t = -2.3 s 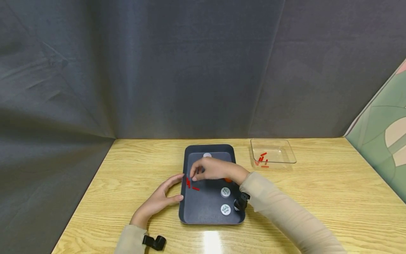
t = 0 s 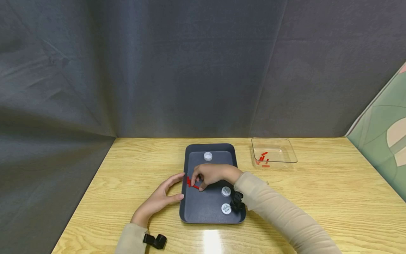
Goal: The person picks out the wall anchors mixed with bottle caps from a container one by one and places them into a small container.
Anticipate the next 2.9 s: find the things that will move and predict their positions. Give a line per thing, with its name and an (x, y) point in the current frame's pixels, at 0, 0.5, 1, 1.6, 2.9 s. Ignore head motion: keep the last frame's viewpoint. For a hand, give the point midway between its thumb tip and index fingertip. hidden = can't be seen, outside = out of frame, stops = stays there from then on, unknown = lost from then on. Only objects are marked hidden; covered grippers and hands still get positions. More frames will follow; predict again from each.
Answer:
red wall anchor: (197, 187) (196, 186) (197, 183) (201, 176) hidden
right hand: (200, 189) (201, 188) (201, 185) (206, 179) unknown

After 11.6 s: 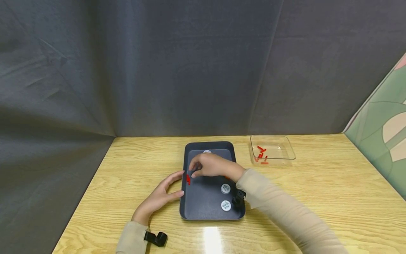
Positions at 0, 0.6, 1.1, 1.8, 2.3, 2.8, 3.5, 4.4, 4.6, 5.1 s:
red wall anchor: (189, 181) (189, 181) (189, 180) (189, 180) (189, 180) (189, 179) (194, 172) (211, 170) (216, 169) (229, 163)
right hand: (196, 174) (195, 181) (194, 182) (194, 183) (194, 184) (194, 183) (198, 176) (216, 174) (220, 172) (233, 166)

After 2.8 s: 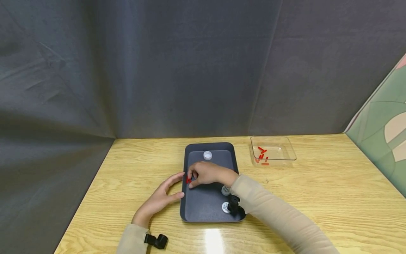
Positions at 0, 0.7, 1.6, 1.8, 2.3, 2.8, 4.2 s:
red wall anchor: (190, 181) (194, 174) (211, 171) (216, 171) (229, 164) (242, 159) hidden
right hand: (194, 184) (198, 177) (216, 175) (220, 174) (233, 167) (246, 162) unknown

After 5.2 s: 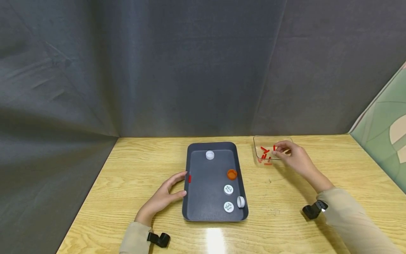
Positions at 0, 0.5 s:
red wall anchor: (275, 148) (274, 158)

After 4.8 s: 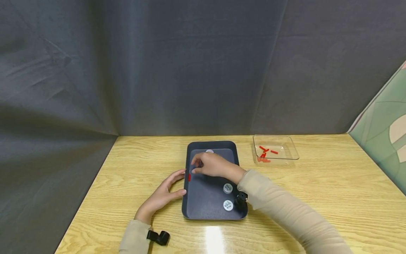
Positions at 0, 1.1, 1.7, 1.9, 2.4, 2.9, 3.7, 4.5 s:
red wall anchor: (190, 178) (190, 177) (189, 177) (190, 176) (190, 177) (193, 175) (204, 167) (229, 166)
right hand: (197, 170) (195, 179) (194, 178) (194, 178) (195, 178) (198, 177) (209, 170) (235, 168)

